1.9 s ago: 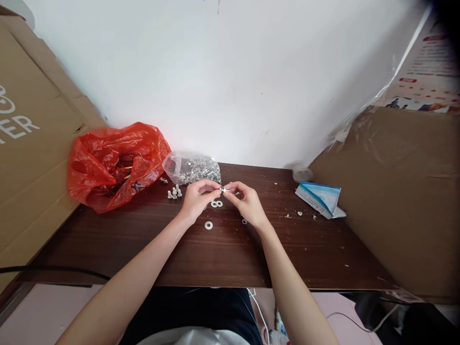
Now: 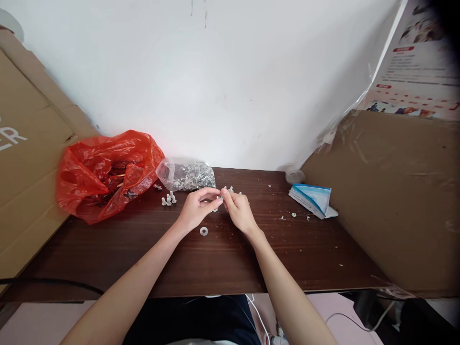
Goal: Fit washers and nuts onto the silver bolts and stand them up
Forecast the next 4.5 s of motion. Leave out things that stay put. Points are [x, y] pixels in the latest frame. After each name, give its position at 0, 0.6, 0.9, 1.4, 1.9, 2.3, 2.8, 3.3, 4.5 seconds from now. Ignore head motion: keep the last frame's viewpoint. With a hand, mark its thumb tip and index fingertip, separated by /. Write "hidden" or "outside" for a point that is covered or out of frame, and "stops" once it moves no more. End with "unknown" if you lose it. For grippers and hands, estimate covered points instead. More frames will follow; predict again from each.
left hand: [222, 200]/[222, 194] [223, 204]/[222, 199] [220, 200]/[223, 199] [216, 193]/[222, 197] [215, 192]/[222, 198] [212, 190]/[221, 196] [213, 190]/[222, 196] [222, 202]/[224, 194] [221, 199]/[220, 193]

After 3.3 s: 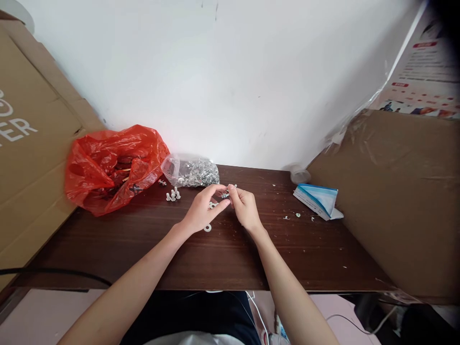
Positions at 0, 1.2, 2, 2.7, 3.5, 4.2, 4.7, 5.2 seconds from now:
left hand: [227, 199]/[229, 191] [226, 195]/[224, 189] [228, 202]/[228, 198] [228, 196]/[224, 202] [220, 187]/[218, 190] [222, 193]/[222, 189] stops
right hand: [230, 186]/[234, 205] [231, 184]/[232, 203] [228, 187]/[231, 206] [228, 190]/[229, 204] [223, 190]/[222, 193] [225, 192]/[227, 190] [225, 190]/[224, 188] [232, 186]/[232, 186]

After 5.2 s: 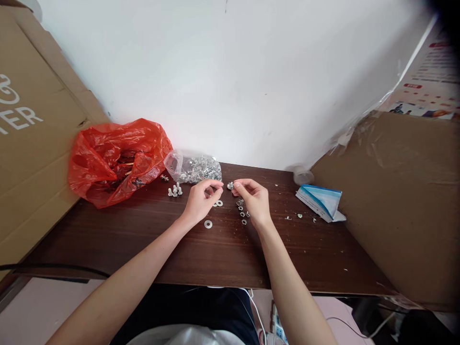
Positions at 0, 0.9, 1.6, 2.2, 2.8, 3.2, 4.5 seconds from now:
silver bolt with washer and nut: [231, 186] [244, 192] stops
silver bolt with washer and nut: [240, 202] [240, 202] [240, 202] [239, 202] [229, 190] [224, 191] [250, 192]
left hand: [222, 191]/[224, 187] [218, 191]/[224, 191] [216, 200]/[222, 200] [220, 203]/[223, 205] [225, 194]/[227, 187] [223, 190]/[221, 187] [232, 218]/[228, 196]
right hand: [235, 183]/[235, 183] [254, 189]/[251, 188] [244, 192]/[242, 192] [238, 199]/[234, 199] [233, 191]/[231, 186] [227, 193]/[227, 190] [255, 189]/[253, 187]

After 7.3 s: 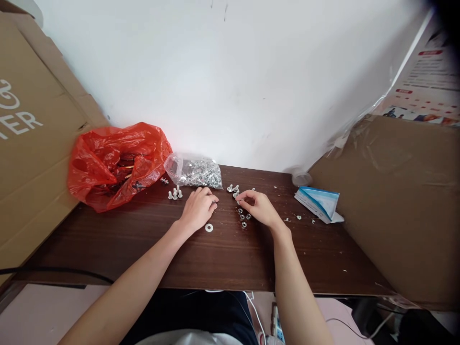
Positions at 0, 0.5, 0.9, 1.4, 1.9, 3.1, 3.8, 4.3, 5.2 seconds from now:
flat silver washer: [238, 199] [237, 200] [237, 199] [237, 199] [236, 199] [235, 199] [216, 195] stops
silver bolt: hidden hidden hidden hidden hidden [201, 188] [213, 194] stops
left hand: [215, 203]/[218, 202] [194, 192]/[204, 188] [188, 194]/[199, 190] [189, 194]/[198, 191] [187, 195]/[197, 191] [194, 194]/[207, 184] [213, 200]/[216, 173] [213, 204]/[214, 184] [214, 204]/[215, 181]
right hand: [241, 201]/[236, 200] [239, 201]/[236, 199] [239, 200]/[236, 199] [238, 201]/[235, 200] [237, 202]/[235, 201] [235, 201]/[233, 200] [220, 198]/[216, 197] [218, 201]/[214, 200] [221, 198]/[216, 191]

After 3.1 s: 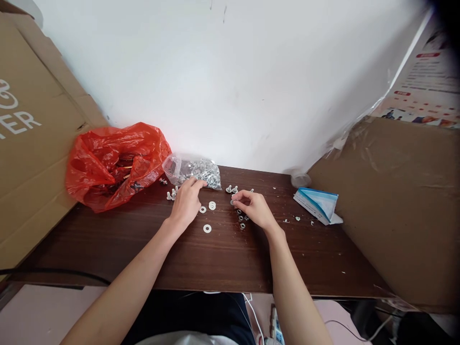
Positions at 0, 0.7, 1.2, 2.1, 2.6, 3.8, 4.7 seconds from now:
flat silver washer: [234, 200] [214, 195] [212, 198] [214, 196] [211, 192] stops
silver bolt: [199, 189] [212, 194] [210, 198] [212, 195] [211, 191] stops
left hand: [192, 195]/[206, 185] [212, 201]/[215, 174] [212, 205]/[213, 184] [213, 205]/[214, 182] [207, 195]/[213, 189] [212, 195]/[216, 188] [210, 194]/[214, 192]
right hand: [233, 201]/[232, 200] [218, 199]/[214, 197] [216, 201]/[213, 201] [219, 199]/[215, 192] [220, 199]/[214, 194] [239, 190]/[237, 191] [232, 207]/[236, 206]

